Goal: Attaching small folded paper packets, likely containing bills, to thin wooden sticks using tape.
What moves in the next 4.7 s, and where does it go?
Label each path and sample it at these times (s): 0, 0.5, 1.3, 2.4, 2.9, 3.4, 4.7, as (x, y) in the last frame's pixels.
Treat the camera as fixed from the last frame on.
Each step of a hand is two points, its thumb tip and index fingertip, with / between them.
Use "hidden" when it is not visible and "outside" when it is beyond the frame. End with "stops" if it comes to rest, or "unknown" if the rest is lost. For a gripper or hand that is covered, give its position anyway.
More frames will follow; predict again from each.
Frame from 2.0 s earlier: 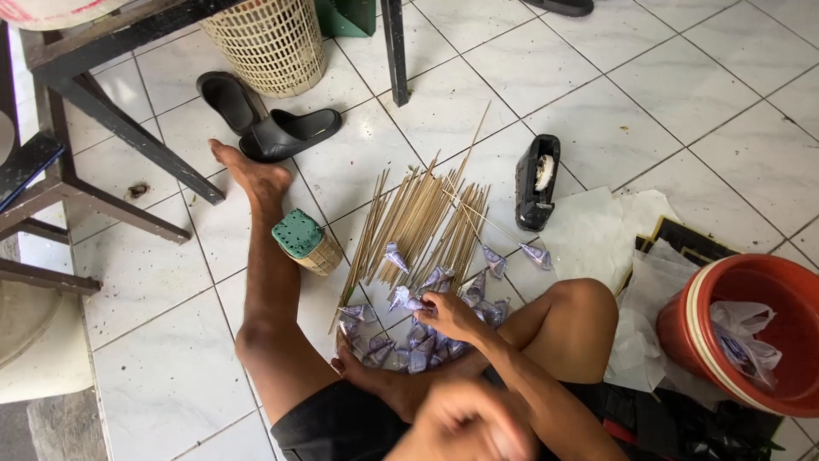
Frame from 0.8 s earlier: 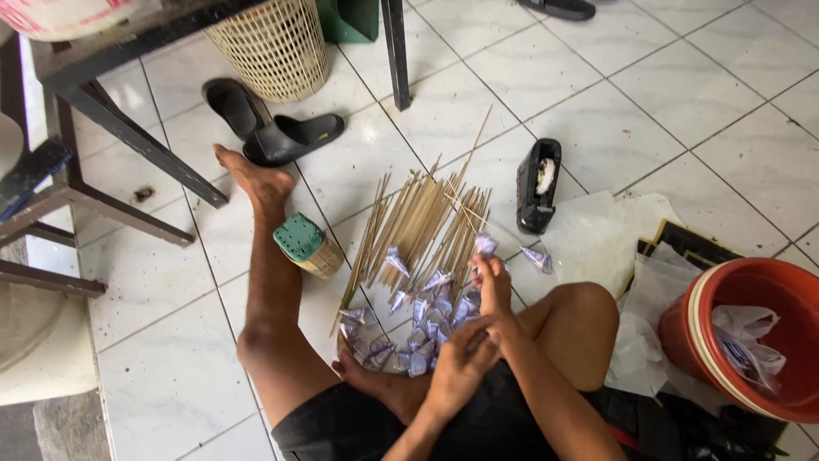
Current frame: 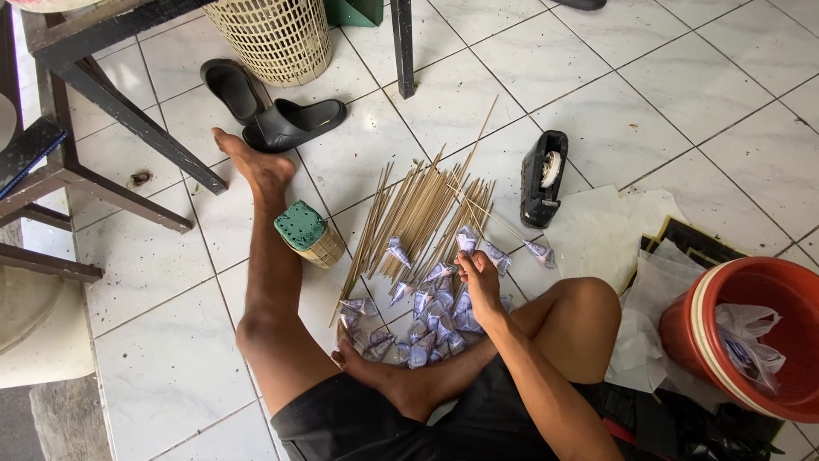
folded purple paper packet: (466, 239) (449, 244) (398, 294) (403, 311) (377, 296) (377, 297) (384, 309)
left hand: (210, 133)/(216, 149) (212, 120)/(222, 142) (209, 125)/(221, 146) (205, 117)/(218, 138) (207, 115)/(219, 138) (210, 124)/(221, 145) (216, 128)/(223, 149)
right hand: (460, 253)/(461, 256) (445, 259)/(445, 262) (405, 308)/(409, 311) (414, 294)/(414, 304) (430, 291)/(432, 273) (416, 307)/(420, 296) (409, 313)/(410, 309)

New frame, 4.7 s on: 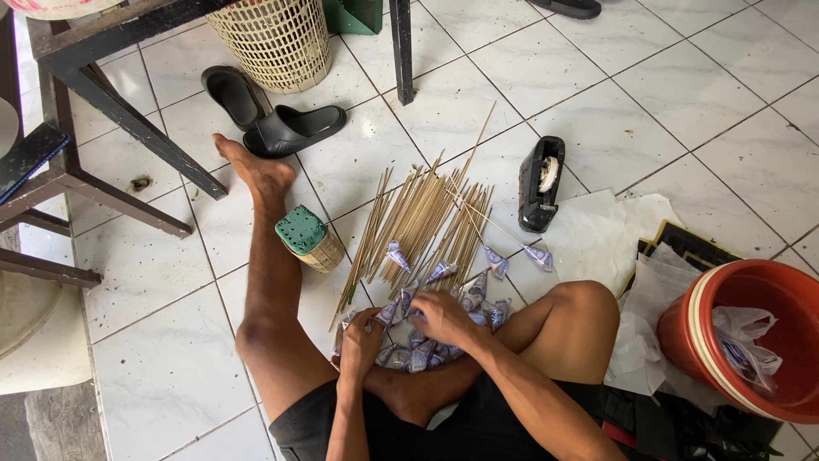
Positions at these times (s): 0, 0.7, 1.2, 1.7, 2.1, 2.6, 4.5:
folded purple paper packet: (386, 314) (392, 325) (391, 311) (396, 309) (404, 302) (402, 314) (407, 313)
left hand: (220, 135)/(226, 155) (216, 126)/(224, 147) (207, 138)/(216, 154) (202, 137)/(211, 151) (210, 137)/(217, 153) (213, 134)/(226, 154) (209, 120)/(248, 143)
right hand: (411, 318)/(412, 314) (403, 355)/(404, 337) (409, 343)/(409, 342) (410, 312)/(410, 301) (405, 313)/(410, 305) (409, 314)/(410, 314) (412, 312)/(415, 316)

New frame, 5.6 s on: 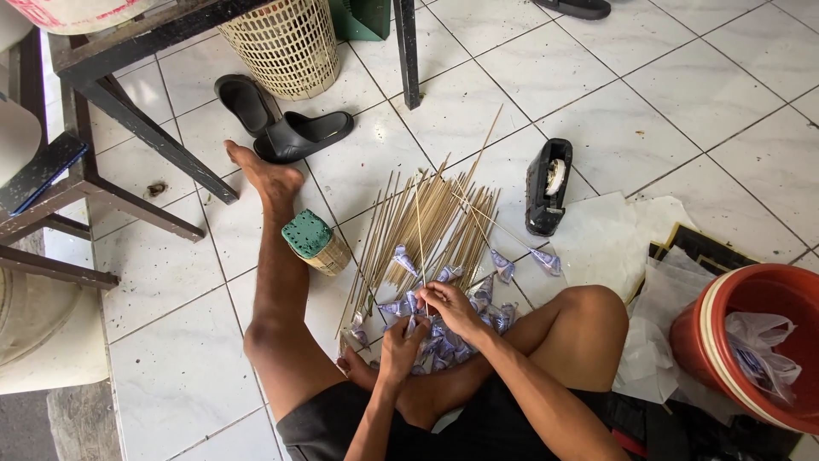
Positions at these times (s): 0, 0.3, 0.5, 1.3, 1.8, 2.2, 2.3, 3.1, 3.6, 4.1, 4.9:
folded purple paper packet: (412, 320) (396, 323) (397, 307) (393, 313) (360, 285) (350, 250) (354, 239) (332, 235) (345, 268) (329, 301) (352, 300)
thin wooden stick: (420, 250) (396, 232) (363, 269) (378, 264) (413, 227) (418, 227) (413, 237) (404, 270) (389, 285) (369, 315) (350, 296)
left hand: (226, 137)/(236, 157) (227, 136)/(237, 156) (226, 134)/(236, 154) (220, 141)/(231, 158) (215, 146)/(231, 162) (208, 144)/(262, 147) (209, 145)/(255, 149) (234, 159)/(206, 156) (214, 148)/(229, 165) (208, 149)/(222, 167) (210, 155)/(221, 168)
right hand: (421, 290)/(416, 296) (429, 289)/(422, 290) (403, 322)/(404, 318) (417, 304)/(416, 313) (460, 286)/(450, 273) (478, 293)/(468, 290) (479, 299)/(470, 298) (480, 309)/(473, 312) (453, 316)/(441, 317) (418, 335)/(414, 345) (423, 319)/(421, 333)

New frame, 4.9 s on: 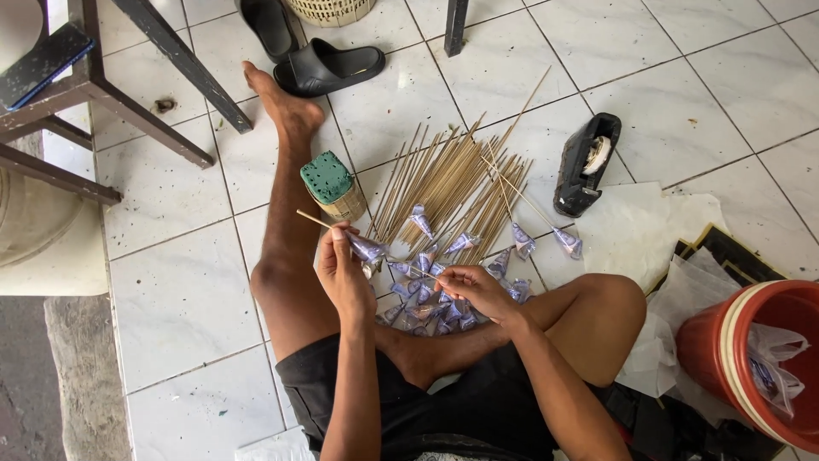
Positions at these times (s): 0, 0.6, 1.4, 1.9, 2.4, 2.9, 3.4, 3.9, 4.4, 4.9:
folded purple paper packet: (366, 250) (352, 249) (419, 260) (418, 263) (389, 255) (330, 276) (348, 282) (353, 281) stops
thin wooden stick: (369, 246) (346, 246) (361, 221) (361, 221) (357, 231) (301, 256) (319, 255) (323, 252) stops
left hand: (236, 68)/(244, 87) (293, 82)/(240, 61) (268, 91)/(252, 66) (247, 65)/(250, 84) (234, 51)/(251, 71) (252, 140)/(260, 137) (324, 258)/(332, 256) (328, 256)/(338, 257) stops
right hand: (440, 280)/(436, 294) (459, 270)/(450, 279) (451, 280)/(449, 281) (446, 282)/(446, 280) (442, 283)/(444, 280) (437, 277)/(436, 279) (576, 203)/(580, 204) (594, 186)/(596, 187) (597, 185)/(599, 190) (594, 198)/(596, 206)

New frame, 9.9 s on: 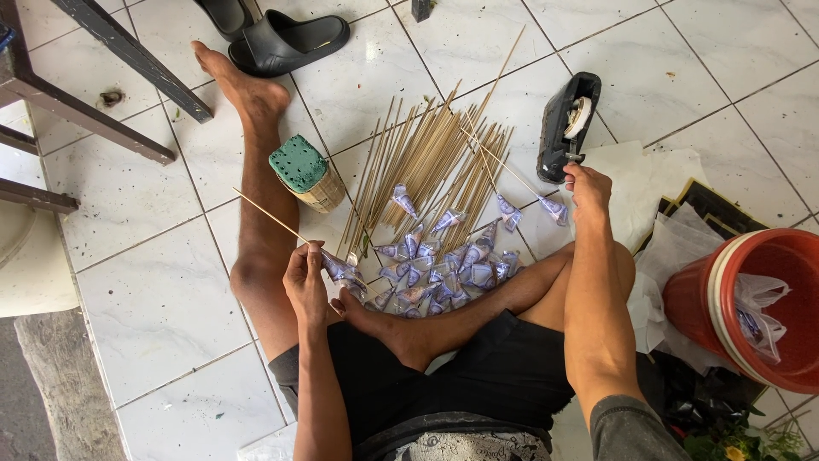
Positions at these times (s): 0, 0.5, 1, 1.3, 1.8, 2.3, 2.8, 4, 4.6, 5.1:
folded purple paper packet: (340, 270) (341, 270) (340, 269) (340, 270) (341, 274) (370, 271) (384, 271) (387, 272) (384, 266) (390, 250)
thin wooden stick: (303, 238) (303, 239) (303, 237) (303, 239) (305, 244) (338, 249) (354, 252) (360, 251) (361, 249) (365, 237)
piece of clear tape: (575, 158) (574, 158) (574, 158) (574, 158) (569, 162) (452, 242) (422, 266) (421, 264) (421, 265) (426, 261)
left hand: (312, 245)/(321, 244) (314, 245)/(322, 243) (313, 244)/(321, 243) (311, 245)/(319, 244) (311, 244)/(318, 244) (342, 250)/(354, 250) (355, 252)/(366, 253) (360, 253)/(370, 251) (358, 251)/(368, 243) (414, 274)/(422, 273)
right hand: (566, 166)/(568, 169) (565, 166)/(568, 169) (563, 166)/(567, 169) (565, 167)/(567, 170) (565, 175)/(566, 178) (449, 252)/(450, 245) (422, 284)/(429, 261) (417, 289)/(428, 258) (418, 289)/(431, 258) (420, 282)/(434, 253)

